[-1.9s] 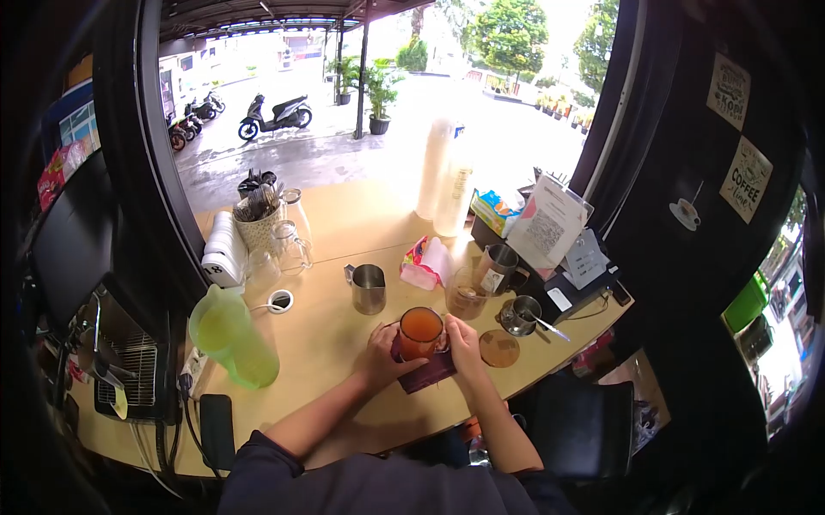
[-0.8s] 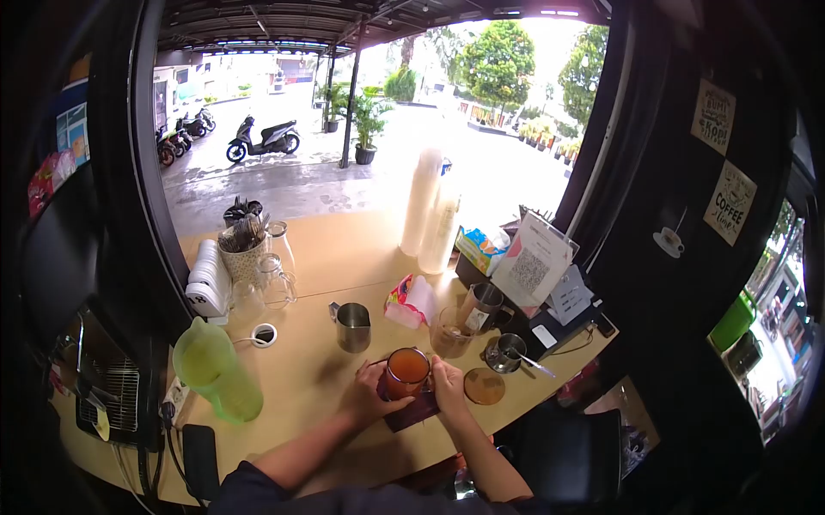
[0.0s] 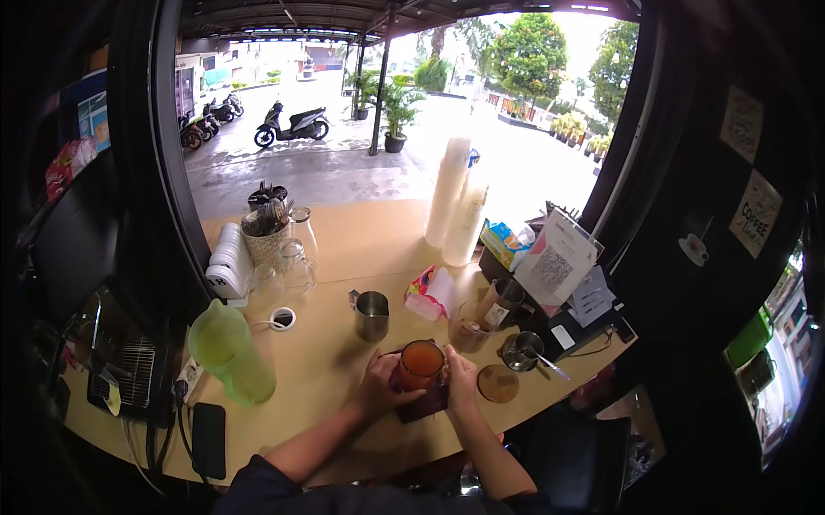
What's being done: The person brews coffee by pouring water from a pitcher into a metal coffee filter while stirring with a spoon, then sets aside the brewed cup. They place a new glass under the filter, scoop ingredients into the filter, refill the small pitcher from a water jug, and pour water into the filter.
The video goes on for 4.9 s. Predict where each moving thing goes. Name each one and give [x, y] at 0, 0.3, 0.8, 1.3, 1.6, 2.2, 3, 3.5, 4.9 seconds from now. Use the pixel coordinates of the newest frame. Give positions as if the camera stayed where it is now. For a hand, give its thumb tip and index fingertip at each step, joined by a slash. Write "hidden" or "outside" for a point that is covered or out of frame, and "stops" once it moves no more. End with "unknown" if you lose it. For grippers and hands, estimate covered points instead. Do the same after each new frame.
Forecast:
glass mug of orange-brown drink: [419, 367] [417, 367] [422, 358] [421, 338] [421, 322] [418, 288] [402, 251] [393, 241] [389, 245]
left hand: [422, 395]/[405, 359] [419, 396]/[405, 356] [356, 351]/[356, 330] [332, 338]/[338, 328] stops
right hand: [452, 347]/[444, 369] [450, 345]/[441, 368] [454, 332]/[450, 357] [453, 310]/[449, 330] [453, 291]/[448, 316] [447, 261]/[442, 278] [428, 228]/[427, 244] [417, 222]/[414, 235] [410, 226]/[408, 240]

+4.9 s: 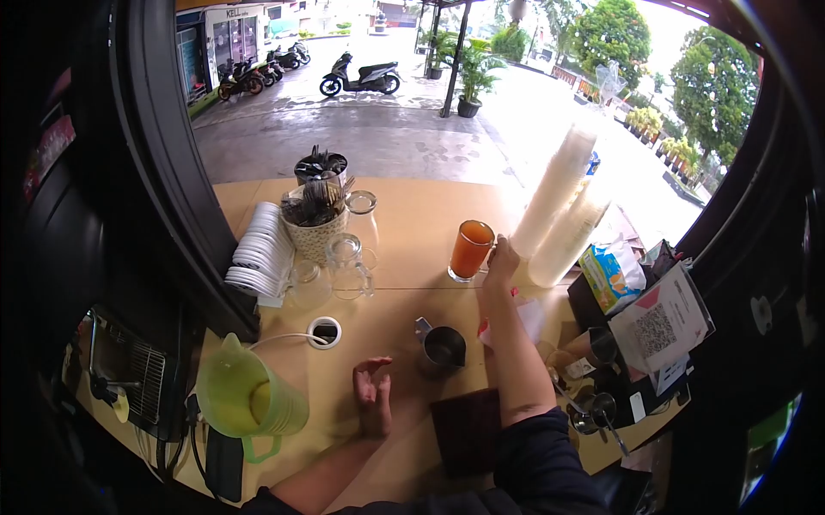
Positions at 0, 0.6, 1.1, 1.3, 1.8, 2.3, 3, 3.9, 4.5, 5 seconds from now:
empty clear glass mug: [348, 267] [348, 267] [348, 267] [348, 267] [348, 267] [348, 267] [399, 284] [481, 431] [478, 429] [488, 429]
left hand: [386, 379]/[378, 358] [387, 378]/[379, 359] [386, 377]/[381, 360] [385, 376]/[380, 360] [387, 376]/[382, 359] [390, 375]/[386, 360] [395, 375]/[394, 363] [481, 471]/[489, 436] [495, 464]/[491, 425] [492, 462]/[487, 419]
right hand: [502, 234]/[497, 252] [503, 234]/[496, 252] [454, 243]/[500, 217] [453, 249]/[497, 217] [453, 247]/[495, 209] [351, 278]/[374, 251] [397, 320]/[417, 335] [491, 450]/[498, 447] [500, 445]/[510, 424] [516, 450]/[516, 445]

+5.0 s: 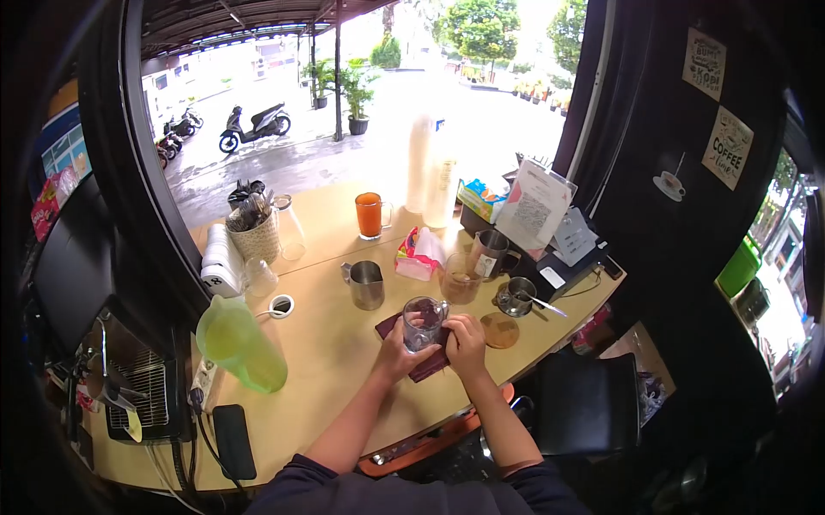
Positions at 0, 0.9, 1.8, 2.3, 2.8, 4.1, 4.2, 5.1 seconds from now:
metal coffee filter: [517, 296] [514, 294] [517, 288] [519, 287] [518, 287] [425, 299] stops
left hand: [438, 349]/[417, 315] [438, 350]/[415, 314] [434, 351]/[411, 314] [430, 353]/[407, 311] [430, 354]/[408, 311] [430, 351]/[411, 320] [430, 351]/[412, 324] [411, 344]/[380, 292]
right hand: [451, 330]/[447, 324] [519, 312]/[516, 275] [519, 300]/[519, 269] [520, 298]/[521, 268] [521, 297]/[524, 266] [428, 318]/[418, 271] [429, 321]/[418, 276] [500, 283]/[501, 268]

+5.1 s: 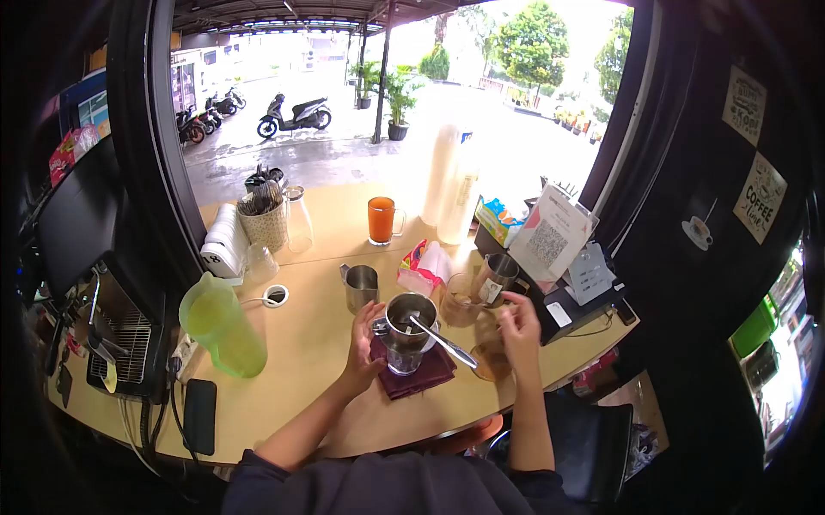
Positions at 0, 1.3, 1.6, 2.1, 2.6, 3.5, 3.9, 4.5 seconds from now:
metal stirring spoon: [445, 344] [445, 344] [445, 344] [445, 344] [445, 344] [414, 282] stops
metal scooping spoon: [482, 304] [478, 291] [480, 298] [486, 296] [496, 299] [456, 304] [438, 313] [440, 318]
left hand: [387, 360]/[369, 300] [418, 370]/[410, 327] [417, 368]/[413, 332] [417, 370]/[409, 327] [399, 360]/[366, 293] [410, 289]/[416, 272] stops
right hand: [499, 312]/[503, 296] [499, 281]/[492, 289] [504, 297]/[494, 301] [508, 300]/[499, 301] [538, 304]/[523, 308] [506, 308]/[489, 311] [446, 330]/[451, 323] [443, 343]/[445, 332]

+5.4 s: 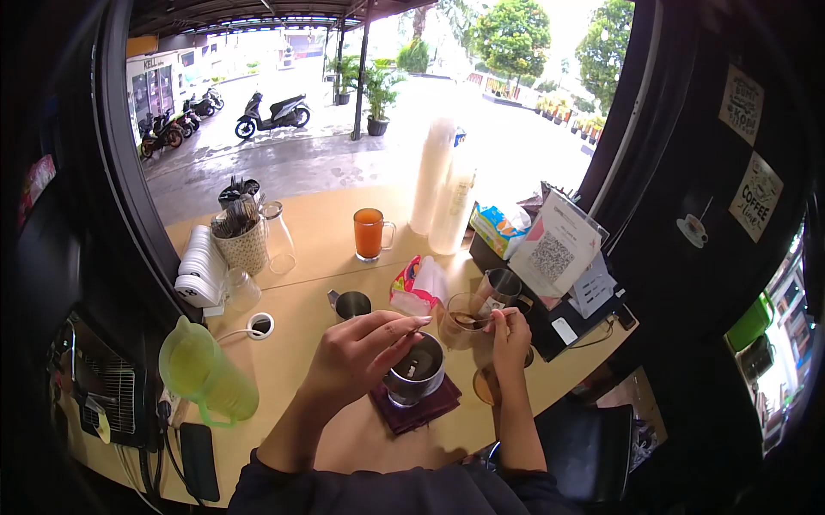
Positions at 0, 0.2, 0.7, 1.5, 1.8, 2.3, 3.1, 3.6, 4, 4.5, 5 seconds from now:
metal scooping spoon: [480, 321] [479, 319] [478, 322] [479, 323] [489, 323] [497, 321] [503, 327] [474, 374] [463, 365] [460, 357] [463, 349]
right hand: [495, 310]/[496, 319] [494, 309]/[494, 319] [490, 314]/[490, 320] [489, 316]/[490, 320] [505, 319]/[503, 323] [510, 318]/[507, 323] [532, 331]/[522, 333] [529, 382]/[509, 371] [492, 353]/[482, 356] [486, 336]/[474, 344] [504, 321]/[489, 330]

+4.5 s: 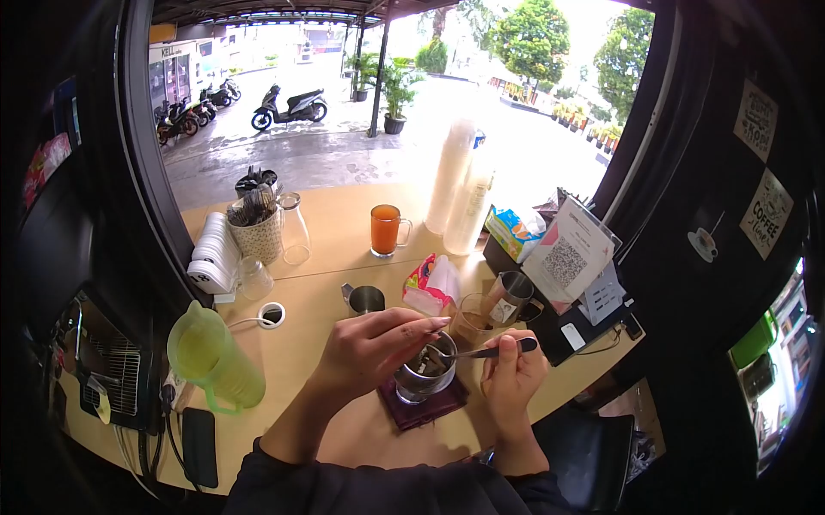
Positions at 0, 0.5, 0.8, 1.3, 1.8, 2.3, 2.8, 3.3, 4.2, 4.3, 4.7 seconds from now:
metal scooping spoon: [474, 354] [477, 347] [477, 345] [514, 313] [491, 322] [494, 320] [492, 321] [499, 322] [512, 357] [490, 363] [467, 340]
left hand: [428, 340]/[444, 316] [431, 341]/[444, 324] [432, 342]/[445, 325] [431, 341]/[446, 320] [434, 338]/[446, 319] [429, 338]/[439, 323] [429, 337]/[441, 319] [424, 336]/[435, 321] [416, 330]/[421, 314] stops
right hand: [501, 334]/[488, 342] [518, 320]/[503, 329] [510, 318]/[497, 330] [550, 309]/[534, 314] [510, 316]/[505, 323] [513, 316]/[507, 322] [510, 318]/[507, 323] [517, 321]/[511, 325] [575, 371]/[542, 358] [558, 365]/[524, 356] [525, 306]/[497, 322]

